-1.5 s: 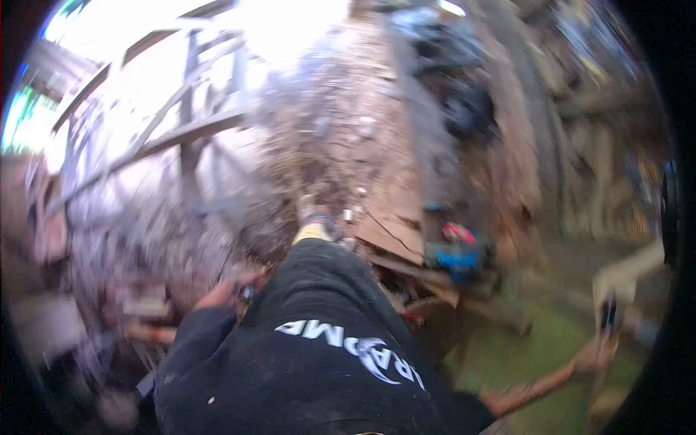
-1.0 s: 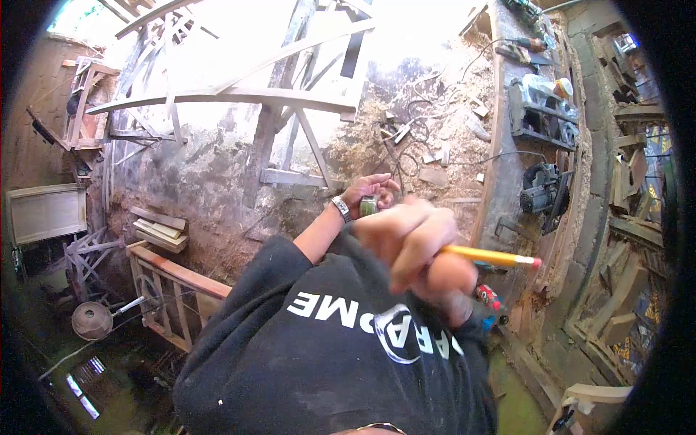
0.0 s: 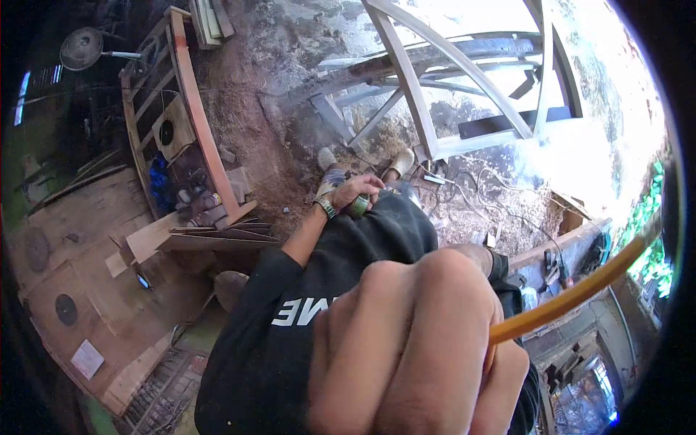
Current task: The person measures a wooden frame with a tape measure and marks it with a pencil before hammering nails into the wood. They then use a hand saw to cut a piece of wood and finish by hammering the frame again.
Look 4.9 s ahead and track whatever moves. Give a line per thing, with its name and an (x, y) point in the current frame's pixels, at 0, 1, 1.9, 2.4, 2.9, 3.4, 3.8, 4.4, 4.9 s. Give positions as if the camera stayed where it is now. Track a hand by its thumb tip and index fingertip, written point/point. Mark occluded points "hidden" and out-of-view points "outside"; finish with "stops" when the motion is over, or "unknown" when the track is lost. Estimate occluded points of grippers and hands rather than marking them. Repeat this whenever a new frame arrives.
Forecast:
yellow pencil: (565, 301) (158, 89) outside outside outside (425, 98) (449, 172) (435, 149) outside
green tape measure: (358, 206) (214, 167) (196, 15) outside outside outside outside outside outside
left hand: (375, 190)/(382, 189) (211, 159)/(221, 150) (201, 7)/(204, 8) outside outside outside outside outside outside
right hand: outside (147, 106)/(150, 116) outside outside outside (430, 86)/(426, 95) (452, 159)/(442, 166) (433, 138)/(432, 148) outside

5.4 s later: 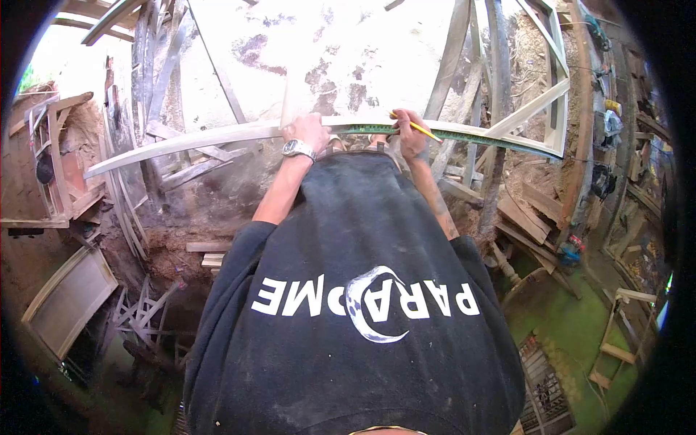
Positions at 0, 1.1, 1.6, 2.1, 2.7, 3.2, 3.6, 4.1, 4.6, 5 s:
yellow pencil: (418, 128) (357, 121) (356, 123) (355, 122) (371, 115) (439, 110) (333, 136) (193, 98) (105, 167) (96, 168)
green tape measure: (320, 129) (302, 135) (303, 135) (303, 135) (301, 135) (230, 151) (141, 163) (103, 175) (87, 180) (86, 180)
left hand: (327, 130)/(319, 127) (304, 127)/(298, 126) (306, 130)/(299, 129) (305, 129)/(297, 126) (306, 131)/(298, 129) (238, 153)/(231, 149) (145, 165)/(144, 161) (105, 176)/(105, 175) (88, 179)/(88, 180) (88, 179)/(87, 181)
right hand: (401, 112)/(395, 112) (336, 128)/(336, 127) (336, 126)/(335, 124) (335, 126)/(334, 125) (347, 117)/(341, 114) (416, 96)/(412, 90) (310, 120)/(310, 116) (180, 100)/(188, 94) (101, 169)/(103, 165) (91, 173)/(94, 170)

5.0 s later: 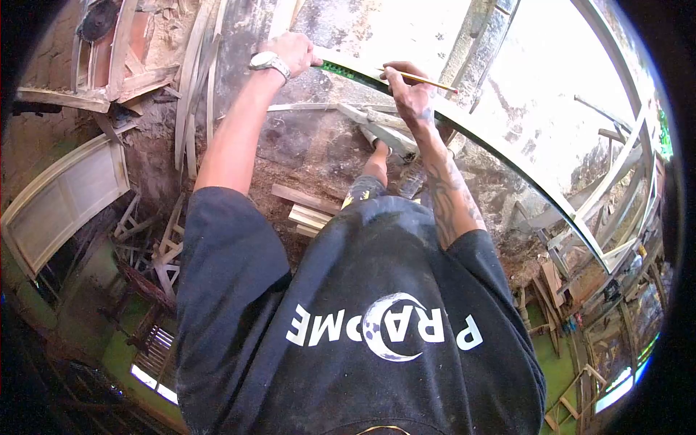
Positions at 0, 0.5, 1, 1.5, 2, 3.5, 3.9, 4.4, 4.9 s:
yellow pencil: (419, 79) (410, 84) (407, 85) (406, 83) (421, 86) (462, 313) (471, 322) (502, 330) (558, 335)
green tape measure: (308, 58) (310, 61) (310, 61) (310, 60) (300, 56) (527, 250) (547, 283) (564, 311) (586, 312)
left hand: (320, 60)/(305, 59) (320, 61)/(305, 57) (320, 62)/(305, 58) (320, 62)/(304, 59) (322, 61)/(311, 50) (532, 255)/(526, 251) (549, 285)/(545, 283) (569, 308)/(565, 309) (593, 306)/(589, 308)
right hand: (390, 71)/(386, 68) (382, 79)/(381, 76) (381, 78)/(379, 75) (380, 77)/(379, 75) (391, 76)/(390, 70) (469, 305)/(468, 303) (480, 315)/(479, 313) (509, 323)/(507, 321) (560, 329)/(559, 328)

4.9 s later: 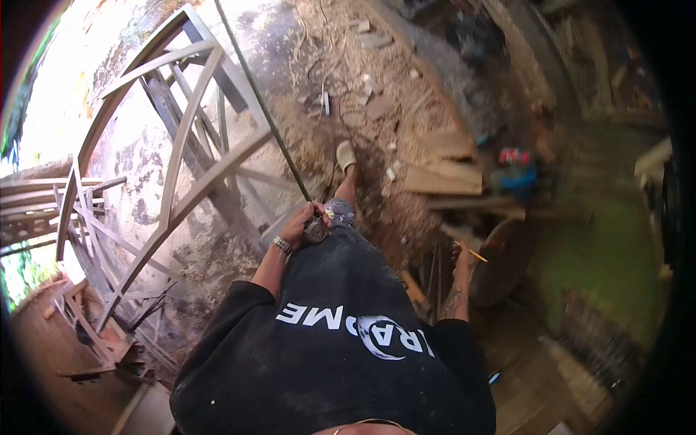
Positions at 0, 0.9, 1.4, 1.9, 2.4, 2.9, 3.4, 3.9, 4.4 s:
yellow pencil: (473, 252) outside outside (126, 1) (89, 29) (73, 92) (51, 162) (60, 191) (76, 190)
green tape measure: (315, 229) outside outside (126, 15) (111, 42) (92, 80) (93, 103) (92, 109) (72, 135)
left hand: (309, 202)/(322, 210) outside outside (122, 25)/(122, 23) (116, 43)/(113, 44) (98, 75)/(95, 78) (97, 99)/(92, 102) (93, 105)/(93, 108) (74, 130)/(74, 136)
right hand: (461, 241)/(458, 242) outside outside outside (87, 33)/(95, 32) (70, 95)/(78, 89) (53, 163)/(59, 156) (66, 183)/(68, 181) (75, 182)/(77, 179)

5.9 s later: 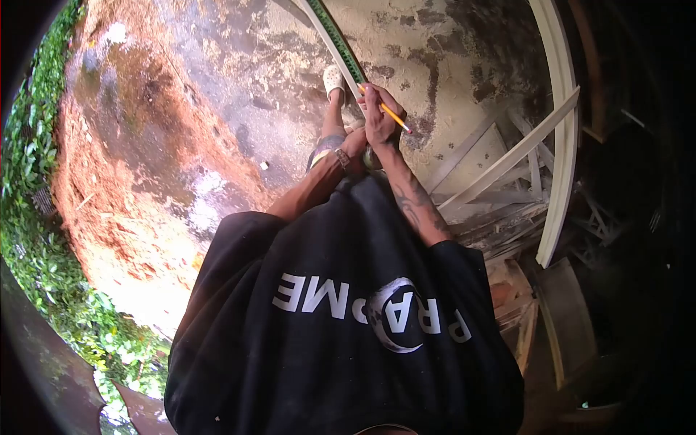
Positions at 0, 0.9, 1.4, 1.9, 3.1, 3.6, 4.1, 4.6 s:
yellow pencil: (388, 111) (373, 117) (373, 119) (381, 123) (428, 293) (442, 316) (448, 320) hidden
green tape measure: (370, 159) (366, 159) (364, 159) (363, 159) (420, 302) (433, 329) (441, 321) (442, 321)
left hand: (375, 115)/(366, 99) (385, 124)/(363, 96) (381, 122)/(356, 93) (373, 118)/(367, 105) (379, 260)/(377, 255) (421, 308)/(420, 305) (442, 314)/(446, 309) (441, 317)/(443, 312)
right hand: (373, 88)/(366, 87) (360, 99)/(361, 91) (358, 99)/(359, 91) (368, 102)/(368, 95) (422, 302)/(420, 302) (435, 318)/(434, 319) (445, 321)/(446, 322) (448, 329)/(447, 327)

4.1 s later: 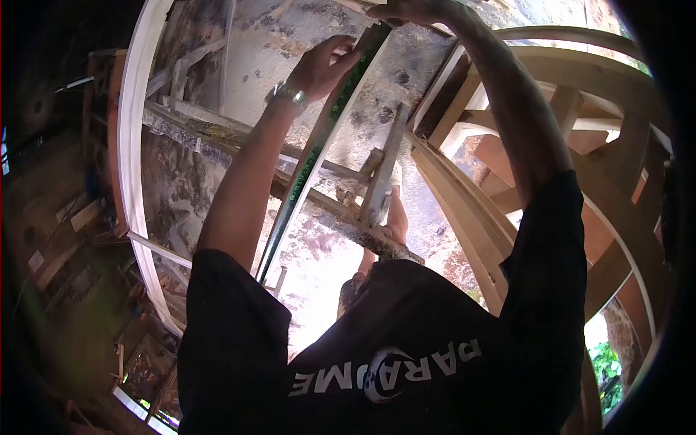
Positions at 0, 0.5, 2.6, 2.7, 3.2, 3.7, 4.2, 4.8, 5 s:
yellow pencil: (368, 4) hidden hidden (441, 1) outside outside (255, 297) (226, 398) (245, 418)
green tape measure: (391, 18) (387, 17) hidden (398, 11) (375, 16) (371, 54) (272, 337) (234, 392) (245, 410)
left hand: (358, 57)/(350, 42) (382, 33)/(372, 29) unknown
right hand: (377, 15)/outside outside unknown

